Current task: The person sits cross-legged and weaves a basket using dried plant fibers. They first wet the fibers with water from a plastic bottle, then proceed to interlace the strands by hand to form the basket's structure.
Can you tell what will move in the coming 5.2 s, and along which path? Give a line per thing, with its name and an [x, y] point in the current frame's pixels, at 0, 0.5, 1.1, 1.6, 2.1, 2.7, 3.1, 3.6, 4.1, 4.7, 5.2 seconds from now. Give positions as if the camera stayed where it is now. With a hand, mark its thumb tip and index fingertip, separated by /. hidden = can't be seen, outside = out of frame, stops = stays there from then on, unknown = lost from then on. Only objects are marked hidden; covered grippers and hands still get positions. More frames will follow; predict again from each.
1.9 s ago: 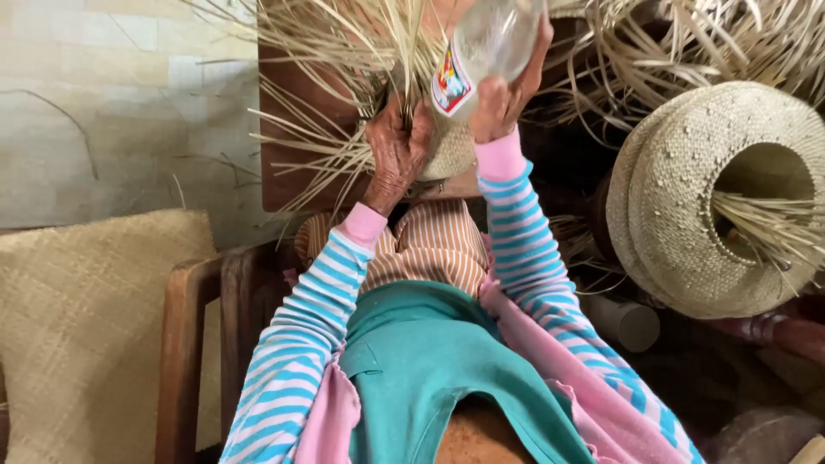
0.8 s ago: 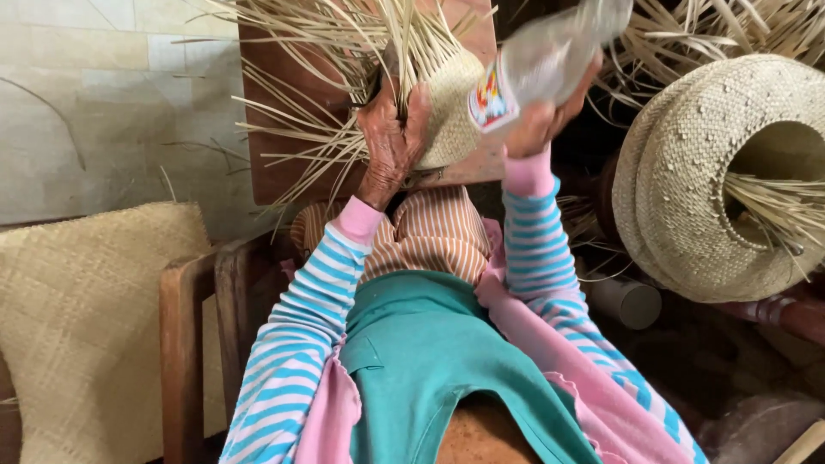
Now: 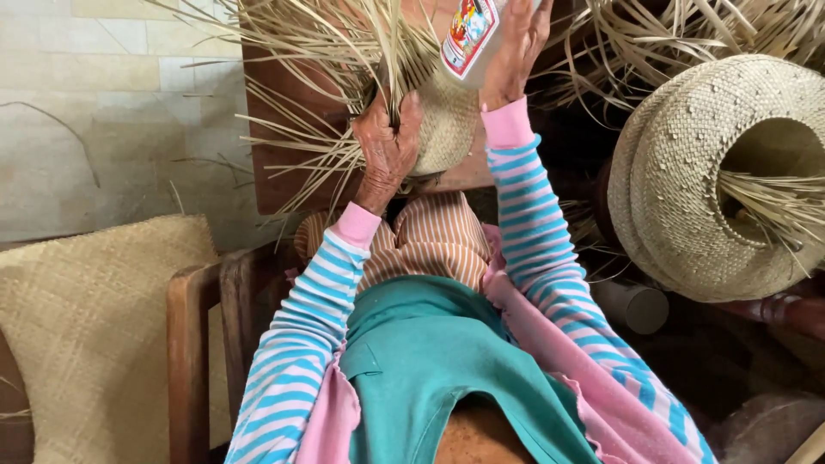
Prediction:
clear bottle with red label: [482, 21] [482, 18] [498, 58] [501, 158] [504, 149] [498, 146] [490, 35] [512, 144] [499, 142] [495, 156] [538, 124]
partly woven straw basket with loose strands: [436, 111] [434, 111] [432, 118] [432, 116] [432, 113] [431, 109] [425, 118] [426, 115] [420, 114] [419, 130] [419, 131]
left hand: [407, 98]/[410, 94] [408, 97]/[407, 92] [409, 100]/[385, 74] [409, 99]/[391, 78] [409, 97]/[385, 71] [408, 97]/[394, 81] [408, 97]/[379, 63] [418, 133]/[372, 97] [403, 133]/[394, 111] [404, 104]/[385, 88] [382, 99]/[389, 89]
right hand: [526, 9]/outside outside [533, 77]/[565, 44] [491, 204]/[532, 130] [524, 133]/[561, 88] [498, 159]/[540, 106] [530, 55]/[553, 15] [566, 131]/[508, 102] [539, 139]/[493, 127] [537, 142]/[488, 142] [539, 168]/[518, 94]

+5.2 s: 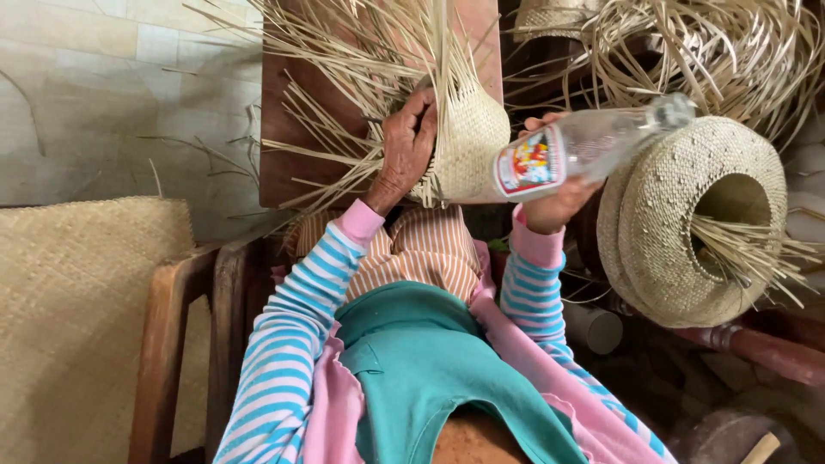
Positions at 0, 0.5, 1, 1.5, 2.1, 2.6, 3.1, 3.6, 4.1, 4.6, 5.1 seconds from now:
clear bottle with red label: [583, 148] [562, 140] [559, 135] [562, 134] [564, 136] [543, 186] [553, 106] [551, 77] [511, 177] [463, 235] [443, 240]
left hand: [433, 104]/[441, 95] [432, 112]/[437, 110] [448, 152]/[437, 125] [421, 123]/[435, 117] [431, 112]/[436, 114] [431, 113]/[432, 123] [436, 111]/[438, 124] [441, 113]/[435, 128] [434, 115]/[432, 125] [435, 109]/[435, 116] [434, 105]/[433, 120]
right hand: [583, 188]/[563, 119] [519, 174]/[584, 118] [526, 171]/[578, 116] [538, 162]/[581, 113] [546, 164]/[582, 115] [510, 232]/[571, 153] [561, 129]/[547, 65] [559, 113]/[523, 59] [563, 164]/[536, 141] [456, 249]/[481, 207] [451, 243]/[458, 218]

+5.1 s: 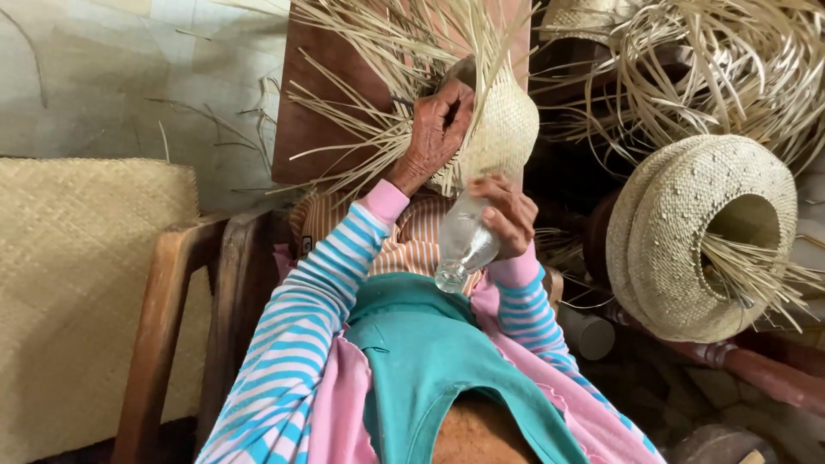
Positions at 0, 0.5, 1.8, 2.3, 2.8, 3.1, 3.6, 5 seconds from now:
clear bottle with red label: [469, 232] [484, 222] [562, 193] [586, 139] [553, 56] [567, 192] [585, 123] [588, 166]
left hand: [467, 93]/[464, 109] [457, 97]/[459, 117] [461, 100]/[462, 110] [463, 110]/[473, 111] [473, 99]/[464, 110] [468, 98]/[470, 106] [464, 103]/[465, 110] [473, 93]/[480, 101]
right hand: [476, 235]/[488, 211] [457, 212]/[505, 194] [551, 256]/[594, 160] [569, 192]/[615, 103] [580, 87]/[608, 58] [545, 235]/[605, 173] [592, 153]/[617, 95] [582, 181]/[636, 139]

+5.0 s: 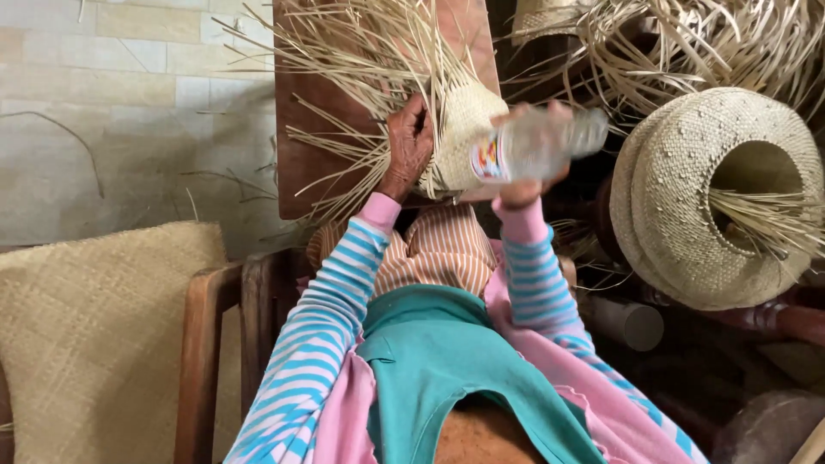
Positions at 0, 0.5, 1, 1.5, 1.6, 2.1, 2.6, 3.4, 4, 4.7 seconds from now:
clear bottle with red label: [535, 146] [514, 52] [524, 78] [505, 172] [508, 111] [531, 160] [554, 92] [580, 96] [555, 148] [544, 153]
left hand: [426, 107]/[435, 112] [428, 111]/[418, 129] [424, 111]/[432, 117] [423, 113]/[427, 120] [426, 117]/[430, 117] [422, 110]/[435, 89] [421, 113]/[429, 113] [428, 105]/[437, 87] [433, 101]/[439, 111] [432, 98]/[436, 75]
right hand: [534, 161]/[570, 112] [539, 71]/[568, 18] [531, 124]/[548, 103] [494, 212]/[543, 151] [501, 145]/[534, 92] [562, 171]/[551, 124] [511, 172]/[569, 131] [561, 133]/[592, 118] [568, 148]/[559, 81] [536, 195]/[566, 119]

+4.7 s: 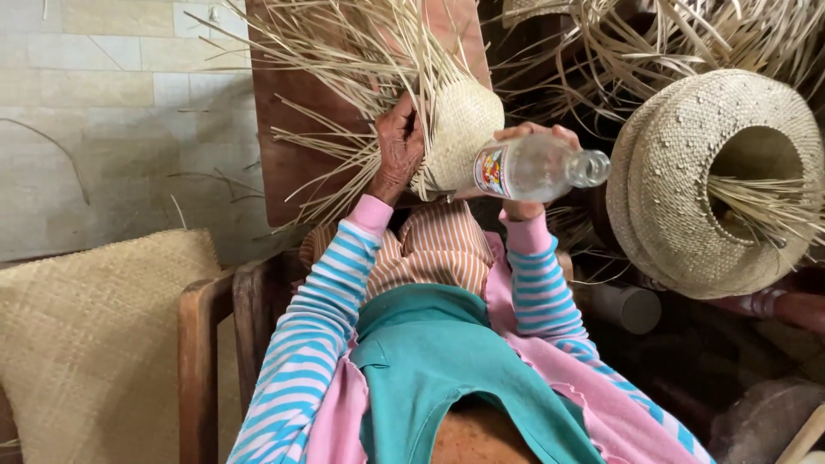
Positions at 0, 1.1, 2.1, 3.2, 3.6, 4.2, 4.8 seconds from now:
clear bottle with red label: [536, 168] [519, 85] [558, 185] [543, 170] [541, 167] hidden hidden
partly woven straw basket with loose strands: [458, 131] [447, 138] [471, 127] [471, 127] [481, 115] [458, 116] [458, 126]
left hand: [418, 107]/[421, 82] [415, 117]/[422, 118] [520, 235]/[502, 175] [436, 184]/[422, 178] [443, 156]/[412, 114] [433, 154]/[401, 104] [452, 117]/[421, 106]
right hand: [529, 213]/[558, 131] [526, 125]/[558, 79] [573, 211]/[590, 164] unknown

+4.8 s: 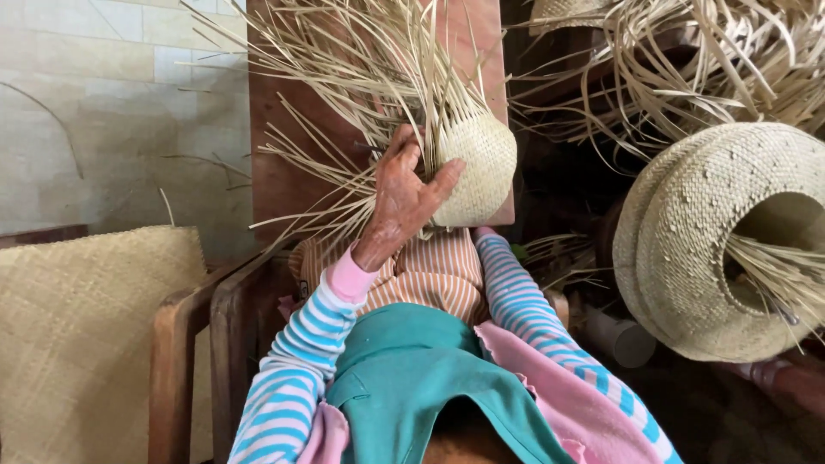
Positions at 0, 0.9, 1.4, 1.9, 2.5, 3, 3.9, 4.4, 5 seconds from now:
partly woven straw basket with loose strands: [467, 165] [453, 190] [437, 207] [445, 205] [450, 217] [463, 186] [465, 186] [462, 182] [465, 173]
left hand: [460, 159]/[428, 137] [446, 176]/[434, 137] [426, 183]/[431, 178] [413, 177]/[429, 176] [436, 164]/[446, 146] [483, 227]/[499, 194] [465, 150]/[428, 142] [471, 151]/[437, 136] [472, 136]/[445, 149]
right hand: [509, 176]/[520, 166] [452, 155]/[451, 130] [418, 174]/[410, 125] [431, 126]/[421, 148] outside/[513, 432] outside [484, 229]/[416, 243] [484, 223]/[409, 235] [489, 222]/[410, 232]

